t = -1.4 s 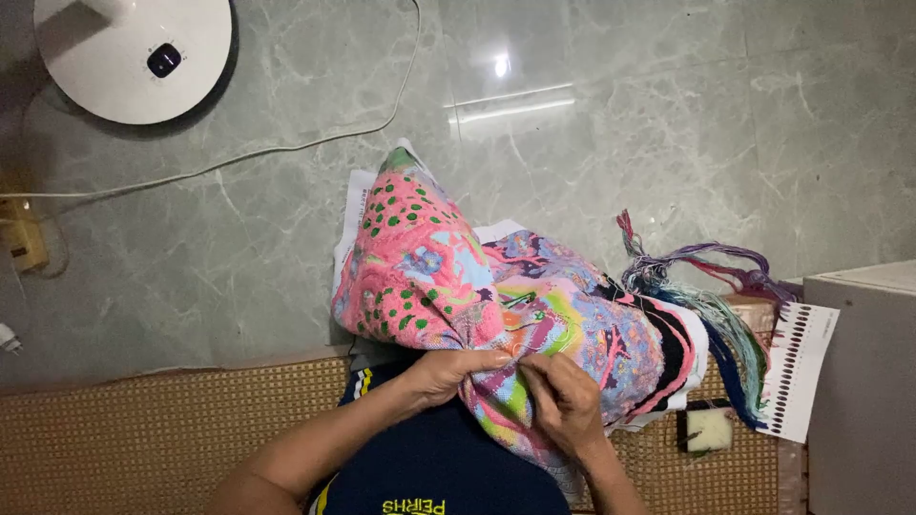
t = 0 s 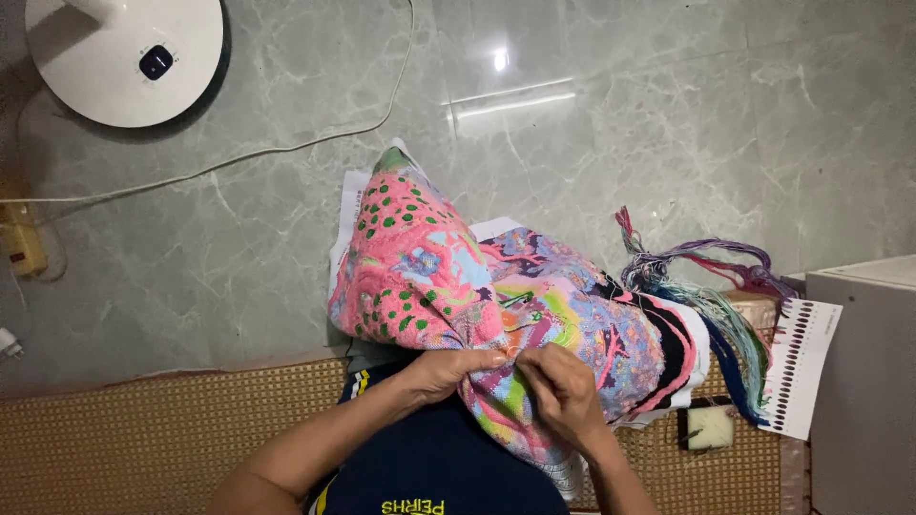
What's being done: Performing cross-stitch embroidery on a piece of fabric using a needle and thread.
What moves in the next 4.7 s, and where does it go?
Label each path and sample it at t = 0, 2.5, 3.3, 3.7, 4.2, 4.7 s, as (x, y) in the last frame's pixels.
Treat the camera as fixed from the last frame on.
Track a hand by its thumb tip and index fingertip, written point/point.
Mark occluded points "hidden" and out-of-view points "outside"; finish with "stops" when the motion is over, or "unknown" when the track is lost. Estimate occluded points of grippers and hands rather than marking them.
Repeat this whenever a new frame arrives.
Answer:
needle with pale thread: (514, 359) hidden (513, 400) (604, 391) (515, 351) (513, 349)

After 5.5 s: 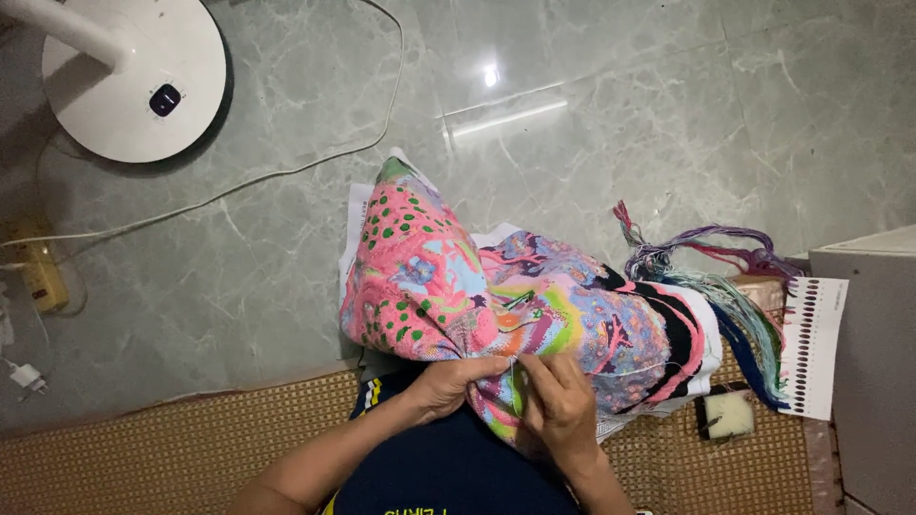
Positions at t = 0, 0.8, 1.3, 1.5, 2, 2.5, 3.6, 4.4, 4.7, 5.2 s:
needle with pale thread: (515, 359) (514, 360) (508, 358) (507, 359) (512, 362) (485, 365) (493, 355) (761, 228) (676, 258) (510, 364)
left hand: (500, 368)/(515, 366) (497, 367)/(510, 364) (494, 368)/(507, 362) (493, 367)/(508, 363) (493, 375)/(507, 367) (490, 378)/(498, 379) (487, 381)/(491, 354) (486, 374)/(499, 369) (489, 373)/(503, 365) (491, 369)/(505, 364)
right hand: (526, 375)/(522, 353) (528, 370)/(518, 352) (519, 365)/(511, 357) (517, 365)/(510, 358) (522, 361)/(519, 363) (485, 378)/(484, 353) (499, 359)/(497, 354) (772, 222)/(777, 231) (684, 268)/(683, 262) (515, 379)/(513, 361)

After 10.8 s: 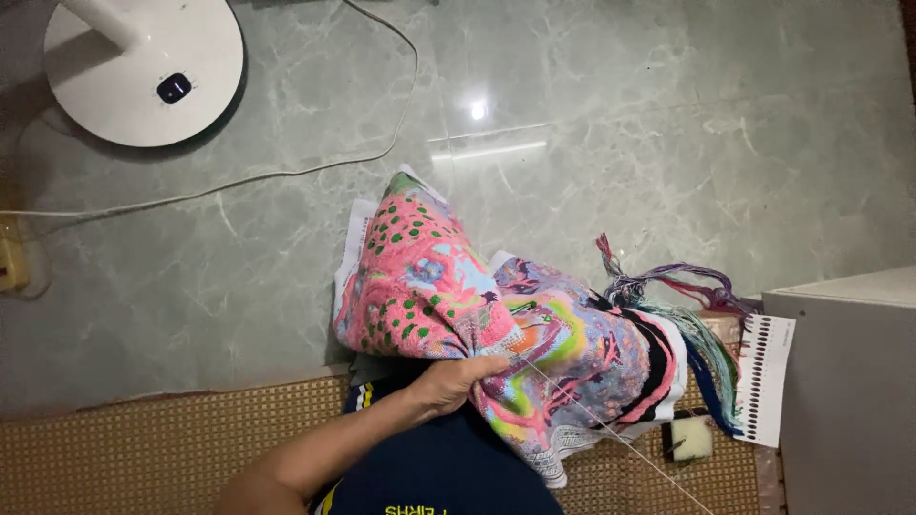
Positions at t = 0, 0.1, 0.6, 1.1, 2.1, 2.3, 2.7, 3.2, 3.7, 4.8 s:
left hand: (507, 374)/(511, 350) (507, 374)/(513, 348) (500, 366)/(505, 346) (504, 367)/(511, 350) (506, 366)/(522, 364) (505, 365)/(521, 362) (506, 366)/(522, 361) (509, 363)/(525, 356) (508, 364)/(525, 360) (498, 366)/(509, 370)

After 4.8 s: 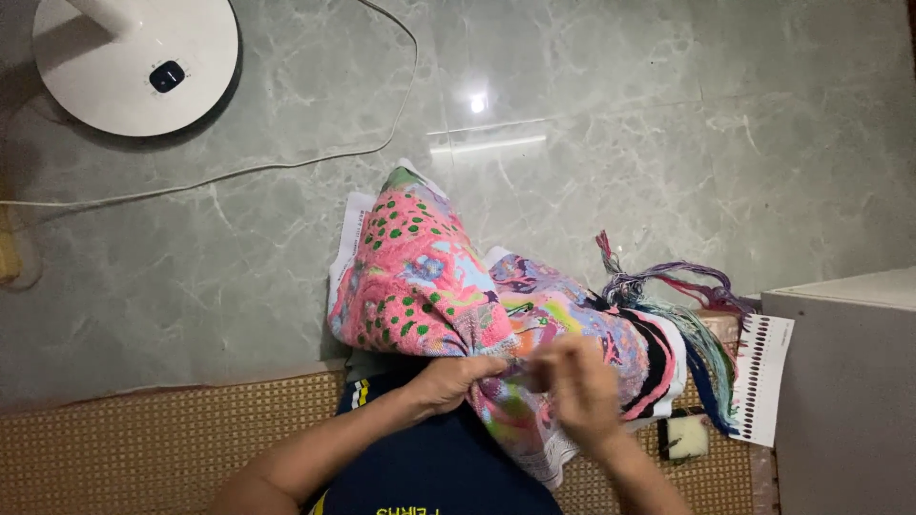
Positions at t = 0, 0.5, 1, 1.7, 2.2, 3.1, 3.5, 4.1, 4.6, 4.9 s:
needle with pale thread: (527, 363) (531, 358) (533, 354) (645, 307) (531, 364) (520, 355) (518, 354) (520, 355) stops
left hand: (497, 368)/(509, 372) (496, 370)/(503, 352) (496, 358)/(506, 346) (504, 357)/(517, 353) (507, 361)/(520, 357) (505, 359)/(517, 355) (504, 359)/(518, 350) (502, 361)/(515, 355) (504, 362)/(516, 360) (505, 363)/(516, 363)

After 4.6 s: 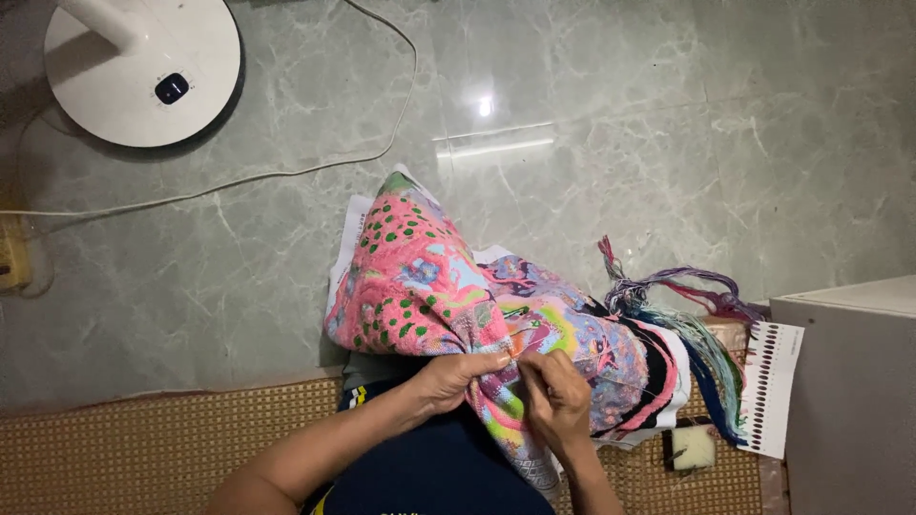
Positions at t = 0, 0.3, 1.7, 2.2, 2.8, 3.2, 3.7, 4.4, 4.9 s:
needle with pale thread: (517, 359) (522, 362) hidden (522, 362) (533, 442) (601, 395) (531, 358) (522, 359) (523, 359)
right hand: (522, 368)/(519, 360) (530, 366)/(527, 369) outside/(785, 508) (524, 367)/(529, 361) (532, 467)/(534, 477) (606, 406)/(602, 393) (530, 377)/(535, 356) stops

